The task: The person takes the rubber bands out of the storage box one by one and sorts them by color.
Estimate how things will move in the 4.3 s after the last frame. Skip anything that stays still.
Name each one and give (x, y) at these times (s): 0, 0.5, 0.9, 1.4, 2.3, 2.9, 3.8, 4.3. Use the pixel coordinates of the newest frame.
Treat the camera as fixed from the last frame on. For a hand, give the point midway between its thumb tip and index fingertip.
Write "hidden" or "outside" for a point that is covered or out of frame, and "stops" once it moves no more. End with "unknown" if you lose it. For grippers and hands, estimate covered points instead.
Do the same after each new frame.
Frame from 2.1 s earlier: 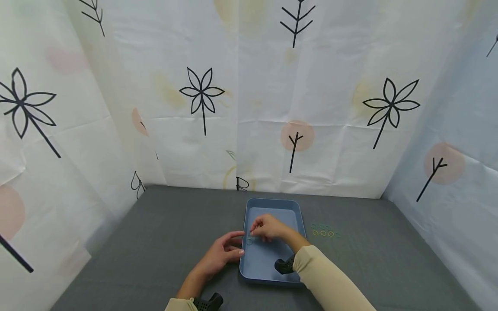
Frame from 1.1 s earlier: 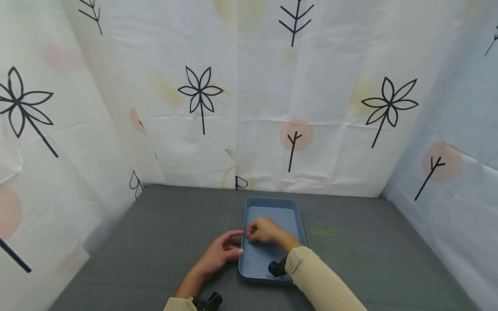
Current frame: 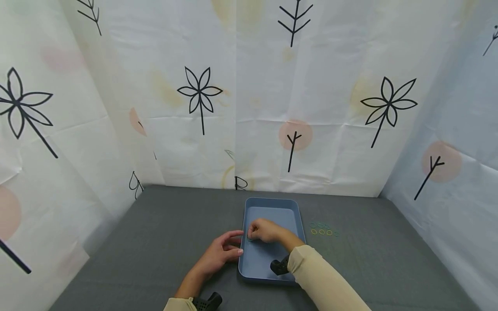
green rubber band: (251, 239) (254, 237) (263, 231) (276, 224) (301, 218) (316, 222) (331, 227) (335, 228)
right hand: (249, 239) (253, 235) (261, 228) (274, 221) (300, 214) (318, 220) (334, 226) (337, 227)

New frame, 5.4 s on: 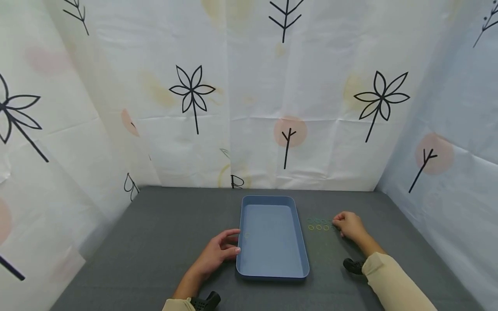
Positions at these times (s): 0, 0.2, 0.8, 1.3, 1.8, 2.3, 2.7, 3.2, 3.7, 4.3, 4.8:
right hand: (334, 224) (335, 227) (335, 230) (334, 231) (337, 230) (343, 226) (341, 225) (342, 225) (336, 215) (312, 205) (283, 205)

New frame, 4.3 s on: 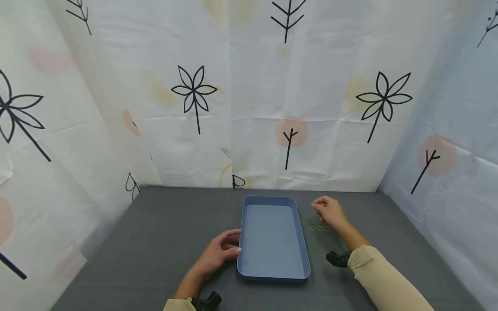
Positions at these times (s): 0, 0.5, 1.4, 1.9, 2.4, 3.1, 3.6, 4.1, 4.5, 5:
yellow rubber band: (250, 236) (250, 236) (250, 236) hidden hidden (250, 236) (254, 230) (271, 221) (286, 218) (304, 217)
right hand: (313, 206) (284, 206) (249, 227) (247, 235) (247, 236) (247, 236) (252, 228) (269, 218) (285, 214) (304, 216)

